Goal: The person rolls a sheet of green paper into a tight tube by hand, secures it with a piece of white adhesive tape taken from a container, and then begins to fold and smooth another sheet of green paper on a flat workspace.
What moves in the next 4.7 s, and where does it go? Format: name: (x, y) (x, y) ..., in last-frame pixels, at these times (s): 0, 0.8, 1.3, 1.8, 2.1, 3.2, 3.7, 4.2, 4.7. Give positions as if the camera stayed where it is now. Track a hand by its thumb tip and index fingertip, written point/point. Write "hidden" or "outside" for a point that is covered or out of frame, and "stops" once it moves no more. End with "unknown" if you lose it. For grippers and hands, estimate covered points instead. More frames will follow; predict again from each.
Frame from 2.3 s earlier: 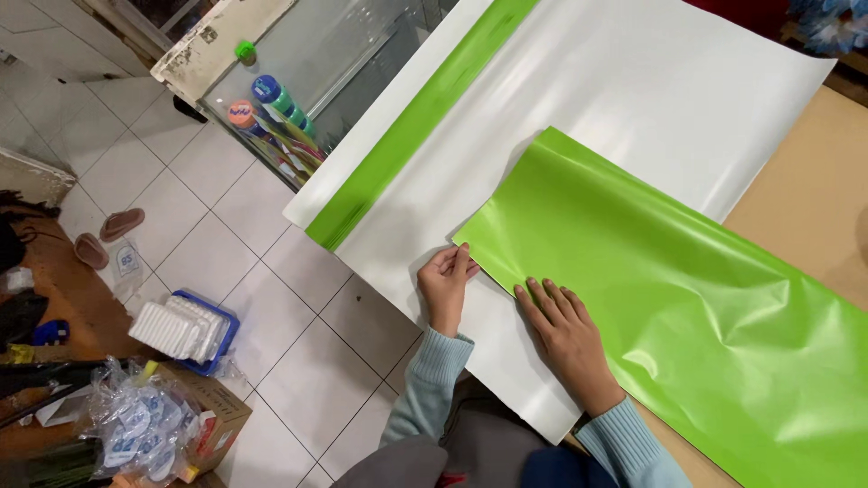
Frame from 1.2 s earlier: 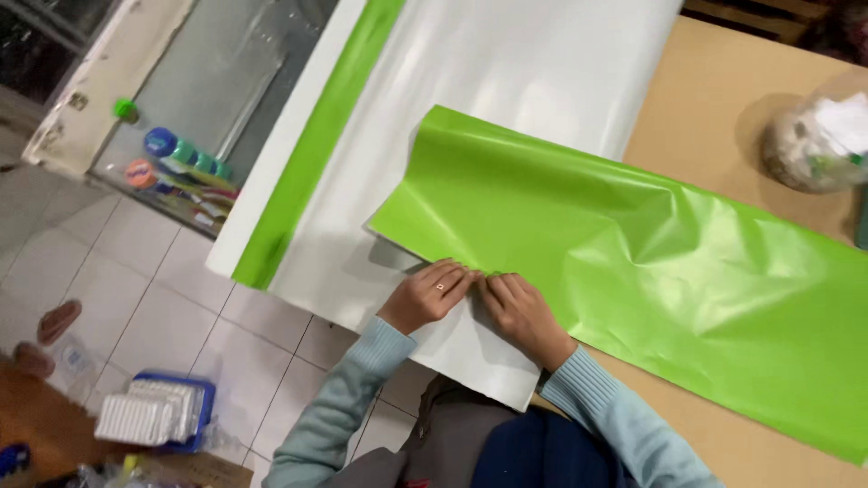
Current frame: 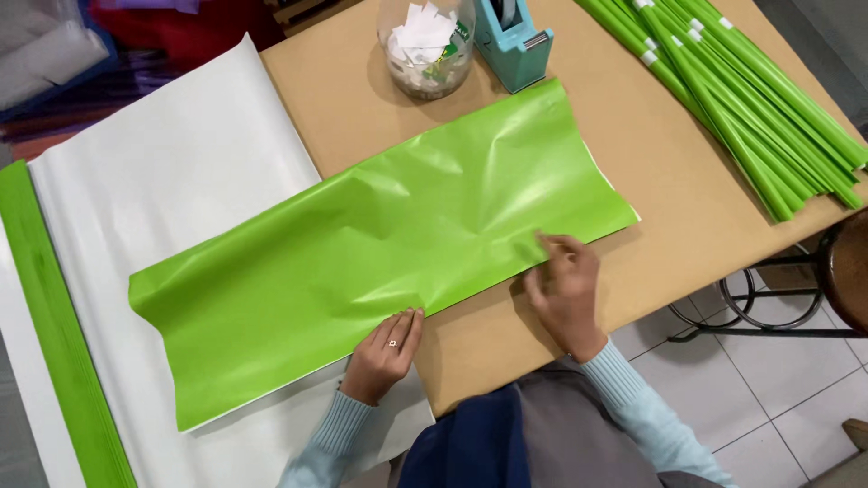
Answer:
left hand: (409, 324)/(419, 314) (411, 353)/(421, 336) (409, 353)/(423, 337) (421, 352)/(425, 332) (414, 343)/(423, 335) (407, 349)/(420, 331) (408, 340)/(417, 332) (412, 337)/(416, 344) (440, 341)/(440, 347)
right hand: (533, 267)/(542, 232) (614, 234)/(612, 240) (616, 234)/(619, 246) (619, 218)/(644, 197) (381, 284)/(373, 241) (476, 143)/(500, 105) (456, 162)/(478, 122) (280, 266)/(267, 224) (176, 301)/(154, 271)

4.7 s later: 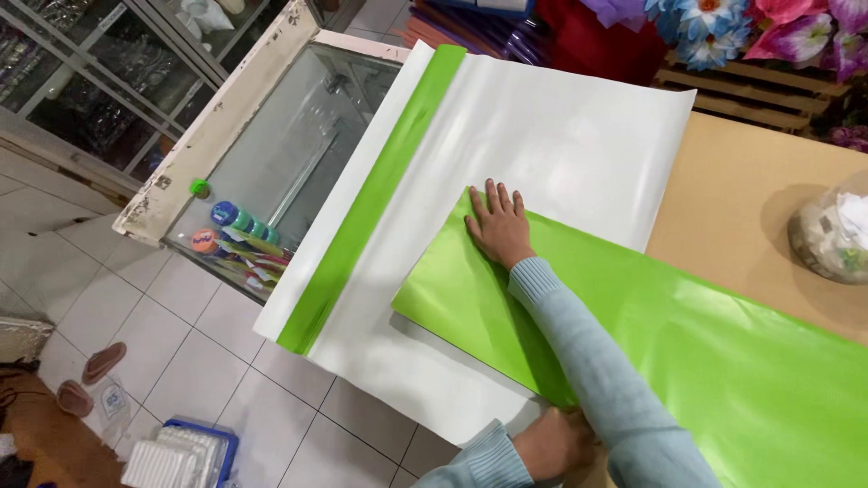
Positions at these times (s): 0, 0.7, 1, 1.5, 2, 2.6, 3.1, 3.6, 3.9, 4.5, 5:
green paper sheet: (637, 346) (638, 343) (639, 342) (663, 363) (658, 360) (664, 364) (660, 359) (658, 362) (660, 366) (674, 369) (659, 353)
left hand: (600, 445)/(595, 449) (596, 442)/(599, 444) (590, 436)/(588, 443) (609, 427)/(618, 437) (608, 430)/(629, 440) (543, 393)/(564, 391) (433, 330)/(444, 322) (426, 291)/(427, 292) (426, 286)/(431, 285) (513, 371)/(534, 337) (580, 401)/(604, 390)
right hand: (465, 216)/(471, 186) (471, 226)/(495, 194) (456, 218)/(467, 186) (691, 311)/(735, 285) outside outside/(683, 453) outside outside outside (657, 443)/(653, 424) (653, 434)/(653, 428)

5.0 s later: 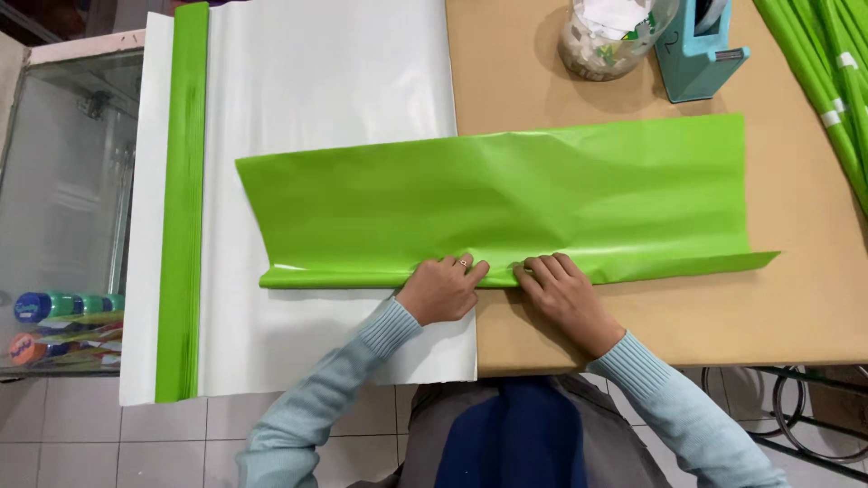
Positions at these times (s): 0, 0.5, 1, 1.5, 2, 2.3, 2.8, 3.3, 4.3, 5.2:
green paper sheet: (505, 213) (504, 232) (510, 261) (502, 228) (508, 218) (516, 221) (485, 220) (499, 225) (470, 219) (502, 223)
left hand: (468, 289)/(481, 268) (429, 272)/(439, 269) (447, 289)/(461, 283) (447, 286)/(465, 281) (461, 258)/(457, 266) (465, 260)/(458, 269) (417, 256)/(426, 265) (453, 269)/(447, 277) (427, 270)/(426, 268) (318, 287)/(321, 292)
right hand: (526, 280)/(524, 276) (617, 299)/(613, 276) (539, 223)/(530, 213) (508, 210)/(519, 170) (504, 298)/(512, 275) (491, 299)/(508, 277) (658, 300)/(670, 275) (509, 307)/(516, 276) (722, 264)/(735, 247) (527, 292)/(536, 280)

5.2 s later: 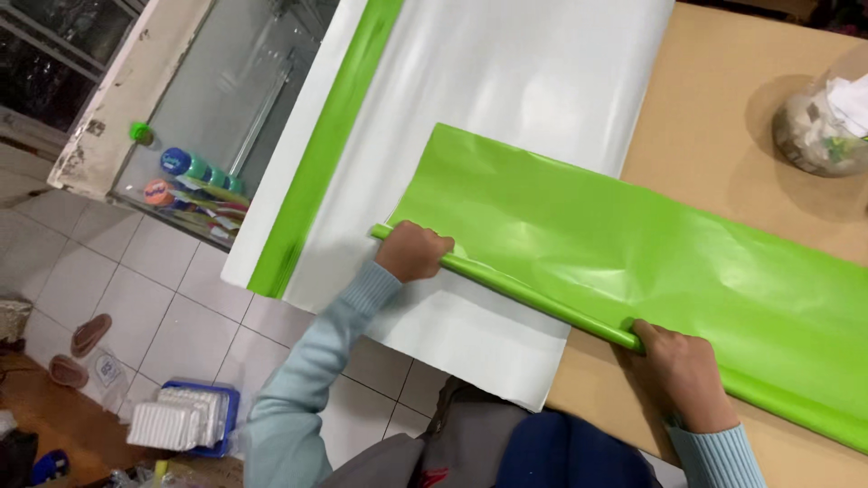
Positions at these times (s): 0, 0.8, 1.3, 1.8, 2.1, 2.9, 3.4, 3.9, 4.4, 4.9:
green paper sheet: (637, 271) (636, 277) (637, 286) (593, 268) (577, 262) (622, 285) (665, 293) (638, 286) (653, 294) (653, 296)
left hand: (425, 249)/(426, 256) (566, 309)/(571, 316) (595, 309)/(597, 313) (538, 294)/(544, 300) (527, 290)/(529, 301) (520, 292)/(522, 298) (399, 239)/(407, 226) (573, 311)/(581, 311) (548, 304)/(546, 302) (607, 335)/(601, 316)
right hand: (627, 348)/(642, 342) (633, 356)/(631, 330) (620, 358)/(624, 332) (718, 407)/(732, 396) (819, 440)/(828, 425) (679, 364)/(667, 358) (702, 391)/(712, 368) (692, 380)/(686, 354) (673, 360)/(658, 355) (665, 357)/(657, 349)

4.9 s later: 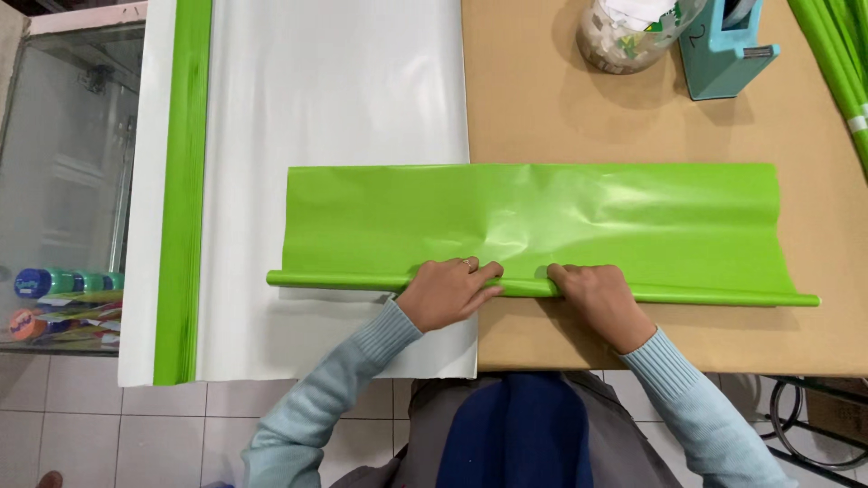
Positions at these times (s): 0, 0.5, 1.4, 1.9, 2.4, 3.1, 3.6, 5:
green paper sheet: (532, 235) (513, 230) (504, 235) (517, 234) (509, 237) (524, 236) (540, 239) (535, 240)
left hand: (500, 287)/(495, 271) (478, 262)/(485, 260) (464, 286)/(459, 282) (468, 268)/(474, 267) (464, 286)/(463, 280) (475, 284)/(463, 277) (379, 279)/(373, 275) (512, 310)/(490, 264)
right hand: (565, 283)/(557, 279) (562, 295)/(570, 280) (726, 285)/(731, 260) (608, 300)/(602, 285) (614, 300)/(613, 291) (601, 303)/(585, 276) (596, 302)/(609, 278) (599, 294)/(592, 269)

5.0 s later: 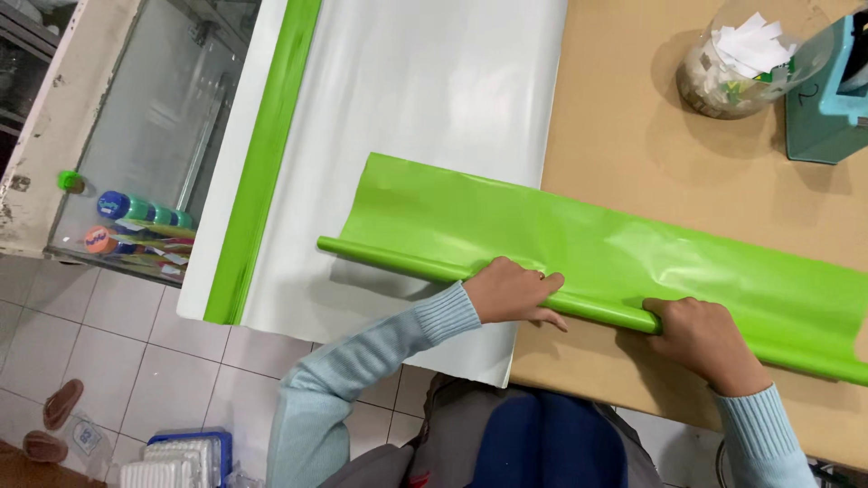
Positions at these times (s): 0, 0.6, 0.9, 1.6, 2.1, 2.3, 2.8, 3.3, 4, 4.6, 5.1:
green paper sheet: (597, 266) (612, 273) (605, 268) (595, 265) (591, 259) (605, 255) (635, 262) (612, 256) (600, 263) (581, 267) (582, 280)
left hand: (561, 330)/(547, 280) (406, 238)/(377, 252) (497, 299)/(493, 251) (532, 280)/(539, 284) (527, 273)/(544, 268) (525, 273)/(529, 269) (416, 259)/(428, 250) (344, 221)/(330, 168) (550, 277)/(556, 269) (545, 283)/(553, 285) (537, 300)/(549, 289)
right hand: (652, 335)/(649, 308) (662, 352)/(677, 330) (635, 341)/(666, 330) (634, 335)/(628, 307) (630, 319)/(628, 301) (645, 314)/(643, 298) (665, 324)/(657, 304) (673, 318)/(672, 291) (628, 321)/(634, 304) (619, 313)/(620, 298) (627, 304)/(613, 301)

